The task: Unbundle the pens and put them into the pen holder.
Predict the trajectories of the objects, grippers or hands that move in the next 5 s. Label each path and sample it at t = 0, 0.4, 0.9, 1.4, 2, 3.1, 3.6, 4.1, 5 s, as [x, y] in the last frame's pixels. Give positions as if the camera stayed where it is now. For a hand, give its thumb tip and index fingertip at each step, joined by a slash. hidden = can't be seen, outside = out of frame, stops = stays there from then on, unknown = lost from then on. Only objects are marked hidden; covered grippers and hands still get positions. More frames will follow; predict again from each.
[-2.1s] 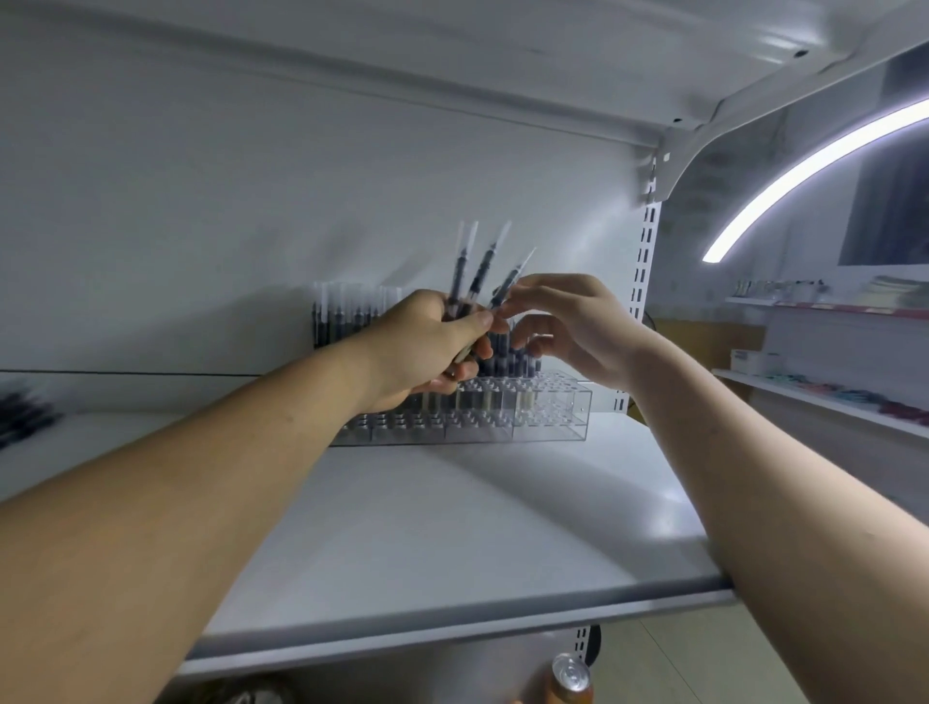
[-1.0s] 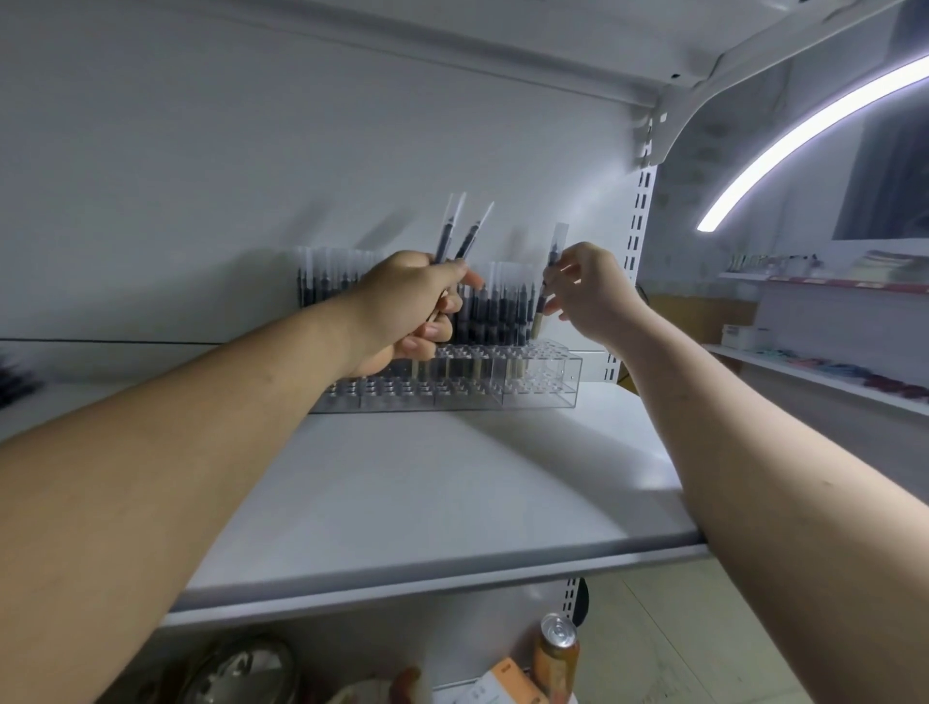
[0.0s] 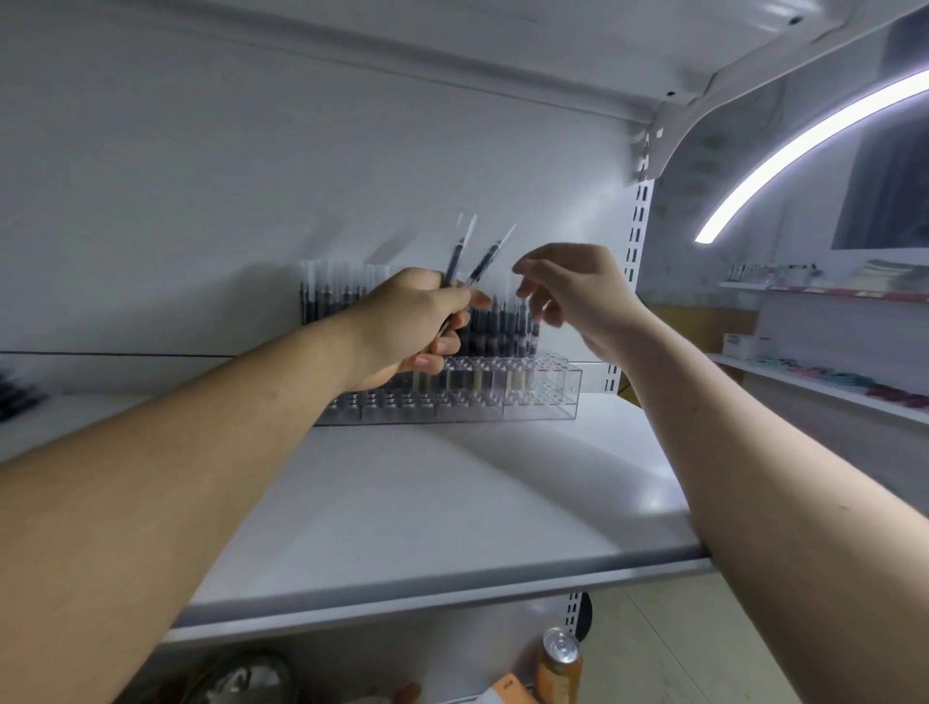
black pen with clear cap: [475, 276] [490, 268] [563, 280] [549, 293] [543, 328] [540, 331] hidden hidden hidden
black pen with clear cap: [449, 277] [457, 274] [443, 269] [443, 274] [473, 281] [527, 249] [563, 286] [549, 316] [541, 335]
left hand: [463, 294]/[483, 309] [479, 285]/[489, 310] [453, 275]/[472, 303] [456, 273]/[470, 299] [453, 290]/[470, 307] [495, 301]/[489, 290] [496, 303]/[481, 254] [494, 301]/[480, 255] [485, 297]/[479, 257]
right hand: [524, 273]/[516, 277] [488, 274]/[488, 287] [565, 269]/[562, 276] [546, 285]/[546, 296] [538, 329]/[548, 336] [539, 236]/[530, 245] [568, 270]/[566, 279] [551, 301]/[550, 314] [585, 316]/[569, 327]

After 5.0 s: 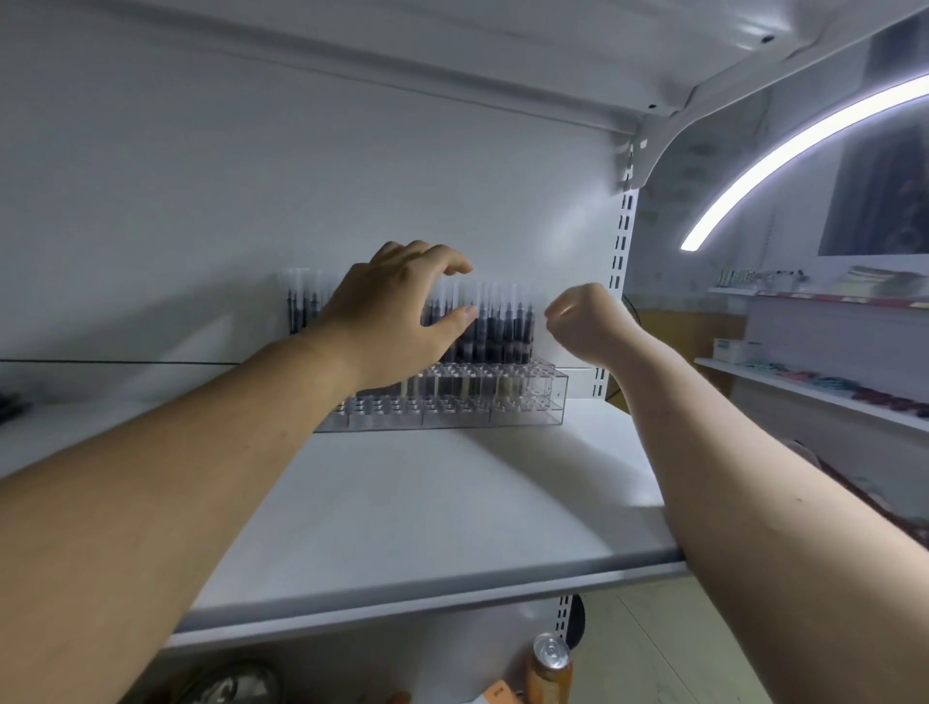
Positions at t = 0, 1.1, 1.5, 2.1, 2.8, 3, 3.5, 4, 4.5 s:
bunch of black pens: hidden outside outside outside outside outside [128, 197] [476, 218] [469, 269]
left hand: [470, 305]/[466, 265] outside outside outside outside outside [154, 230]/[183, 244] [472, 242]/[481, 257] [469, 288]/[482, 301]
right hand: [571, 323]/[557, 334] outside [12, 336]/[12, 332] [59, 330]/[47, 351] [60, 288]/[41, 307] [71, 255]/[53, 264] [265, 209]/[265, 201] [534, 220]/[522, 220] [516, 245]/[513, 261]

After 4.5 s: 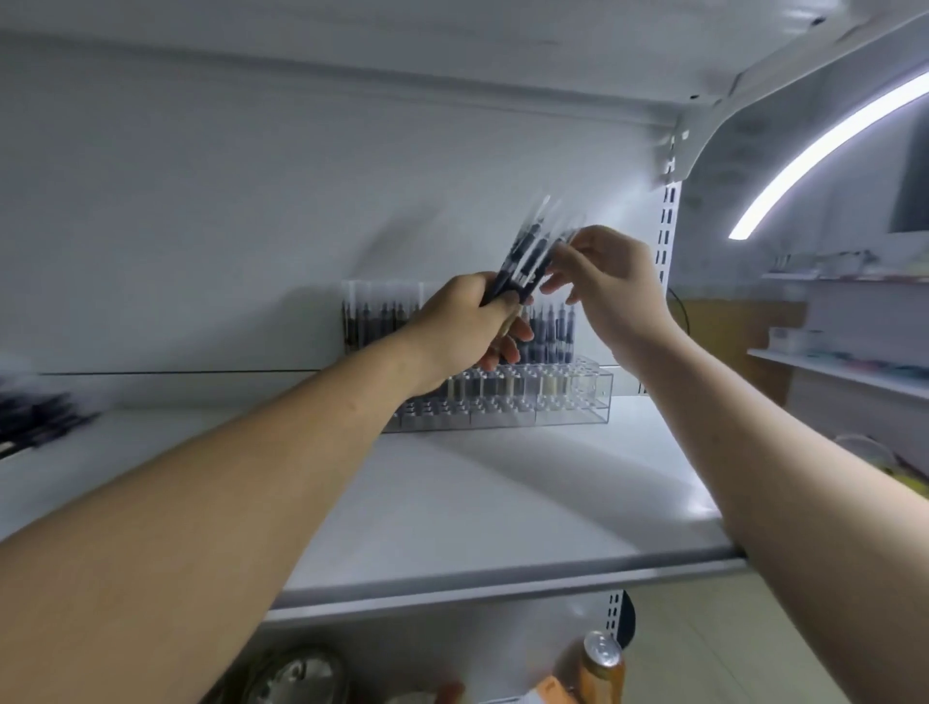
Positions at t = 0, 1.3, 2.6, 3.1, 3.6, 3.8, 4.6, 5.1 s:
bunch of black pens: [512, 276] [503, 293] stops
black pen with clear cap: [543, 267] [578, 332] [579, 340] hidden hidden hidden hidden hidden
black pen with clear cap: hidden hidden [560, 279] [604, 296] [588, 330] [587, 332] stops
left hand: [512, 292]/[525, 305] [505, 307]/[519, 319] [509, 318]/[526, 318] [502, 306]/[522, 318] stops
right hand: [558, 249]/[554, 264] [581, 300]/[579, 293] [572, 267]/[567, 281] [607, 275]/[605, 280] [584, 309]/[583, 315] [583, 309]/[583, 315] [586, 315]/[586, 326] [584, 315]/[583, 323]

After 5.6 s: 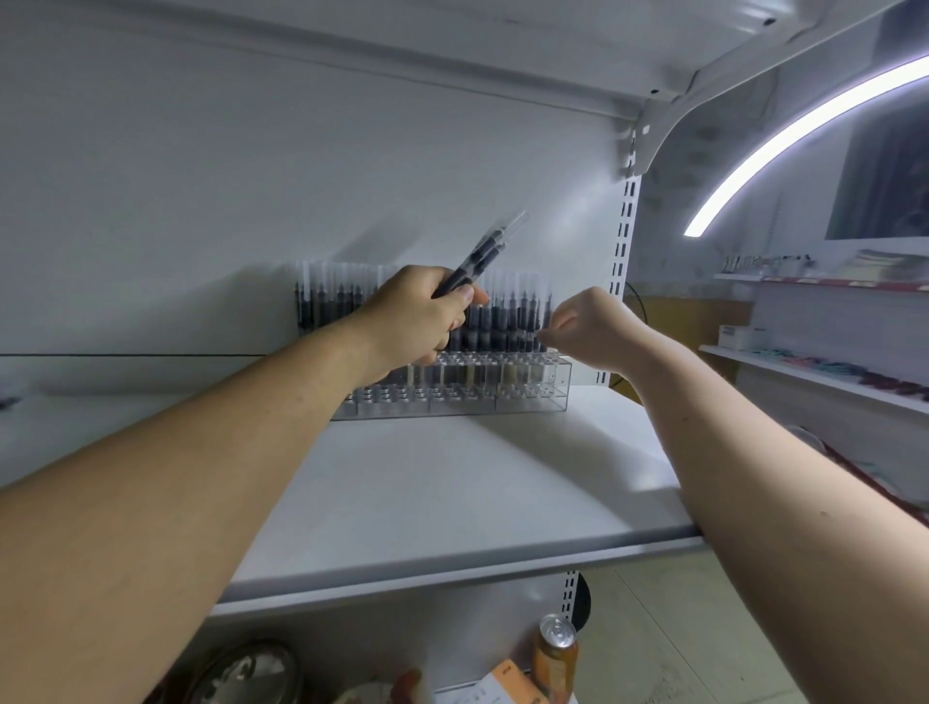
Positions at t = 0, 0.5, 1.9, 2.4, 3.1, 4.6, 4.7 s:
bunch of black pens: [463, 274] [427, 240] [222, 276] [217, 265] [205, 245] hidden hidden
black pen with clear cap: hidden hidden [280, 281] [279, 309] [273, 340] stops
black pen with clear cap: hidden hidden hidden hidden [221, 248] [282, 299] [281, 311]
black pen with clear cap: hidden hidden hidden hidden [199, 233] [208, 251] [209, 252]
left hand: [463, 286]/[481, 301] [430, 254]/[449, 269] [231, 284]/[251, 309] [220, 270]/[243, 296] [212, 255]/[235, 286] [188, 244]/[217, 275] [188, 246]/[216, 274]
right hand: [546, 332]/[549, 344] [504, 241]/[500, 242] [299, 261]/[310, 280] [288, 286]/[292, 292] [291, 233]/[298, 221] [309, 270]/[295, 267] [305, 280]/[291, 279]

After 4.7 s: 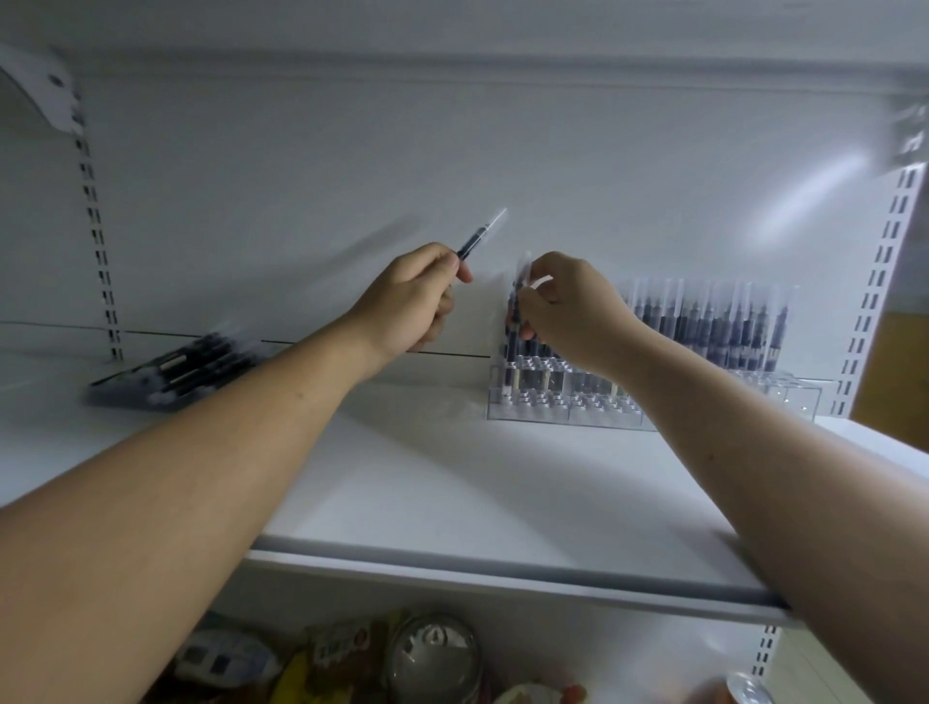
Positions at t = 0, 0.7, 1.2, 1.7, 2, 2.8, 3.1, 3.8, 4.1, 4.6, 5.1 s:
black pen with clear cap: [517, 318] [520, 341] hidden hidden hidden hidden hidden hidden hidden hidden hidden
black pen with clear cap: [454, 264] [481, 262] [536, 264] [526, 292] [512, 330] [509, 348] stops
black pen with clear cap: hidden hidden hidden hidden hidden hidden hidden hidden hidden [264, 370] [269, 347]
black pen with clear cap: hidden hidden hidden hidden hidden hidden hidden hidden hidden [261, 362] [263, 342]
left hand: [443, 259]/[459, 284] [470, 280]/[478, 299] [490, 298]/[487, 289] [491, 308]/[482, 266] [488, 306]/[478, 269] [469, 291]/[462, 262] [355, 334]/[338, 297] [267, 397]/[237, 398] [276, 382]/[254, 383] [267, 370]/[232, 389] [259, 349]/[240, 369]
right hand: [532, 289]/[519, 288] [528, 251]/[521, 249] [557, 238]/[543, 240] [543, 257]/[531, 266] [521, 292]/[510, 298] [497, 260]/[504, 229] [370, 308]/[370, 266] [369, 364]/[365, 335] [376, 363]/[371, 349] [393, 358]/[392, 365] [398, 360]/[395, 372]

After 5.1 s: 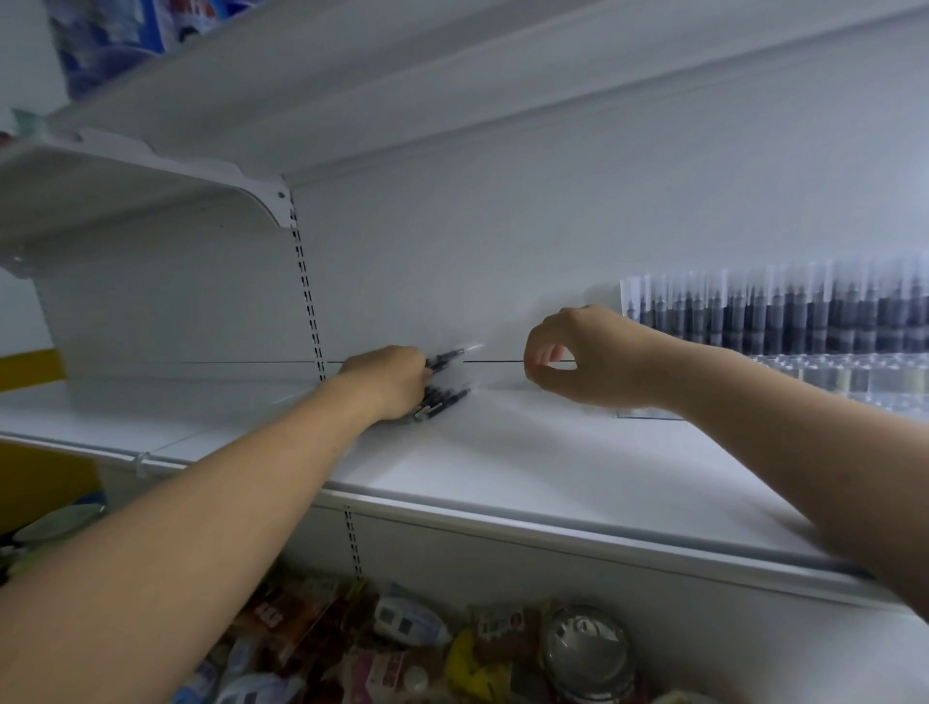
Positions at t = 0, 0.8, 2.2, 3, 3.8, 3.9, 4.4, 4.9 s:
black pen with clear cap: hidden [698, 215] [653, 324] [651, 344] [651, 344] hidden hidden hidden
black pen with clear cap: [428, 366] [697, 200] [638, 241] [641, 248] [685, 257] [670, 276] [653, 329] [655, 353]
black pen with clear cap: [424, 363] [677, 198] [624, 237] [626, 248] [624, 252] [626, 253] [631, 260] [640, 277]
left hand: [422, 368]/[409, 385] [671, 228]/[686, 252] [618, 264]/[639, 279] [621, 269]/[640, 288] [623, 267]/[642, 291] [627, 262]/[641, 289] [617, 270]/[632, 277] [637, 278]/[645, 300]
right hand: [532, 369]/[530, 379] [716, 183]/[707, 201] [653, 275]/[647, 285] [673, 247]/[660, 250] [692, 232]/[689, 254] [674, 251]/[678, 273] [650, 310]/[665, 326] [647, 293]/[663, 293]

